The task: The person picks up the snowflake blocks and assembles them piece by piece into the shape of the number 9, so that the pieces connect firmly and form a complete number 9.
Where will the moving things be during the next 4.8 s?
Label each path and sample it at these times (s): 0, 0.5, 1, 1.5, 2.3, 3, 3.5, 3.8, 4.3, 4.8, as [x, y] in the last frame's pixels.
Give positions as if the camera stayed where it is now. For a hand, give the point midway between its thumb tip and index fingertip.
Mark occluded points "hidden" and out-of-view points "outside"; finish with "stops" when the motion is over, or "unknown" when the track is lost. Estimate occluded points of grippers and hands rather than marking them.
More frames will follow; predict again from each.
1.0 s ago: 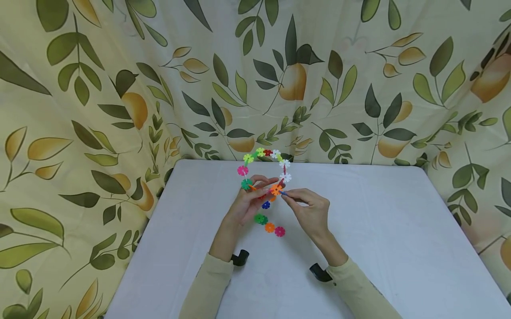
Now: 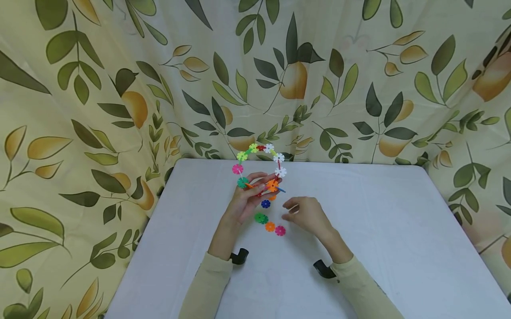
pink snowflake block: [280, 230] [280, 230] [280, 231] [282, 215] [289, 193] [289, 194] [290, 195] [290, 197] [287, 196] [286, 193]
right hand: [291, 211] [290, 228] [289, 231] [290, 217] [301, 191] [299, 191] stops

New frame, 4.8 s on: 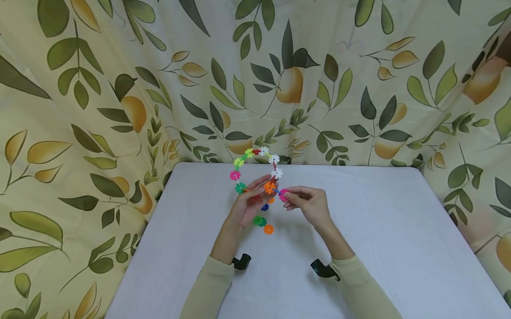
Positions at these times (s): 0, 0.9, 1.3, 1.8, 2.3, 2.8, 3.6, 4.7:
multicolored snowflake block ring: [256, 173] [246, 169] [244, 169] [242, 167] [237, 168] [238, 168] [240, 170] [242, 171]
blue snowflake block: [277, 192] [269, 187] [267, 185] [266, 184] [262, 183] [264, 184] [265, 185] [269, 186]
pink snowflake block: [283, 195] [277, 190] [275, 188] [274, 187] [270, 185] [271, 184] [273, 186] [276, 187]
orange snowflake block: [268, 229] [268, 229] [268, 229] [267, 230] [272, 203] [277, 192] [280, 190] [282, 191]
left hand: [275, 180] [268, 179] [265, 178] [265, 176] [262, 175] [263, 175] [265, 177] [271, 179]
right hand: [294, 193] [286, 206] [278, 227] [277, 229] [281, 207] [287, 195] stops

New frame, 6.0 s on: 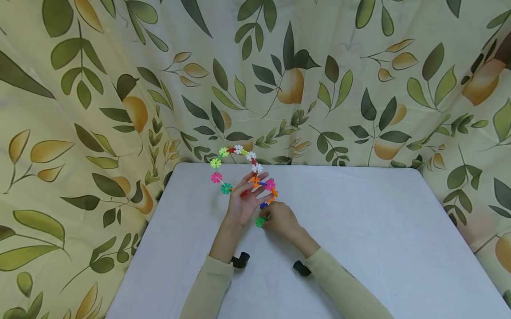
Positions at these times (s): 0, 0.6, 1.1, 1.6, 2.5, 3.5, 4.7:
light green snowflake block: [259, 222] [268, 219] [278, 207] [280, 199] [281, 199] [278, 198] [273, 194]
right hand: [271, 221] [281, 219] [290, 206] [292, 197] [293, 196] [292, 194] [283, 215]

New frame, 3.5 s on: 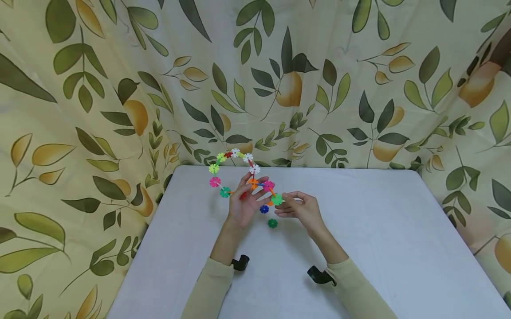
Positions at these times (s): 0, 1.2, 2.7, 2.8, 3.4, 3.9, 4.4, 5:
dark green snowflake block: [272, 223] [272, 213] [276, 207] [276, 207] [276, 209] [277, 207] stops
left hand: [261, 177] [256, 174] [254, 174] [254, 173] [251, 173] [251, 173] [260, 180] [263, 185]
right hand: [291, 196] [282, 217] [284, 212] [284, 212] [284, 214] [285, 213] [287, 212] [288, 210]

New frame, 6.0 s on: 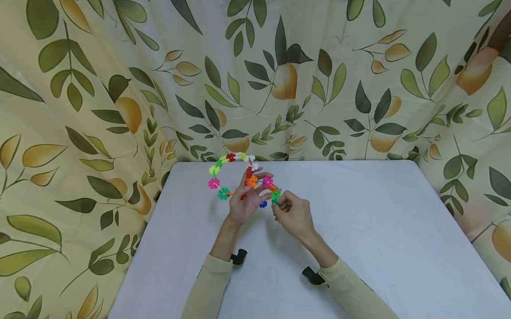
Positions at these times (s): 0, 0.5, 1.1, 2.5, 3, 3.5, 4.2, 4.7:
multicolored snowflake block ring: [234, 176] [232, 179] [232, 179] [232, 183] [233, 179] [239, 175] [257, 179] [266, 183]
blue snowflake block: [260, 181] [259, 179] [260, 180] [261, 180] [261, 181] [266, 184] [277, 197] [285, 207]
pink snowflake block: [267, 182] [266, 180] [267, 181] [267, 180] [268, 182] [273, 186] [285, 198] [291, 210]
orange snowflake block: [273, 188] [272, 186] [272, 187] [274, 185] [273, 187] [278, 191] [289, 205] [293, 218]
light green snowflake block: [276, 194] [276, 192] [275, 193] [278, 191] [277, 194] [281, 197] [289, 212] [292, 225]
dark green snowflake block: [275, 199] [277, 197] [276, 198] [278, 196] [277, 202] [279, 207] [286, 220] [288, 232]
left hand: [265, 176] [264, 173] [266, 176] [269, 178] [268, 178] [267, 182] [283, 194] [289, 203]
right hand: [284, 206] [286, 204] [284, 204] [286, 202] [284, 209] [290, 206] [298, 186] [299, 189]

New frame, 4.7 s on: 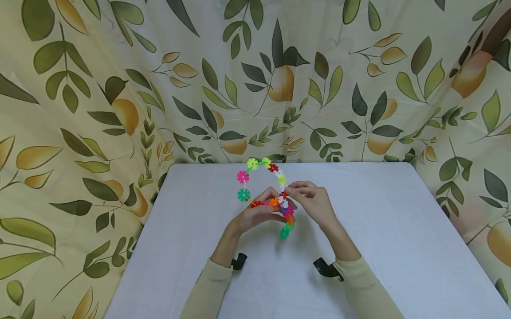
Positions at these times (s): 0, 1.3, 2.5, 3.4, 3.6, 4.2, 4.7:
multicolored snowflake block ring: [263, 184] [273, 182] [272, 180] [269, 178] [269, 177] stops
blue snowflake block: [282, 209] [282, 209] [278, 206] [276, 202] [276, 200] [276, 201] [279, 198]
orange snowflake block: [290, 220] [283, 225] [279, 223] [277, 220] [278, 218] [278, 218] [284, 215]
light green snowflake block: [288, 227] [279, 233] [275, 232] [274, 229] [276, 227] [276, 227] [282, 223]
dark green snowflake block: [284, 234] [272, 237] [266, 235] [265, 232] [267, 231] [267, 231] [273, 229]
left hand: [286, 205] [284, 201] [277, 191] [274, 188] stops
right hand: [296, 190] [308, 180] [306, 178] [307, 178] [305, 178] stops

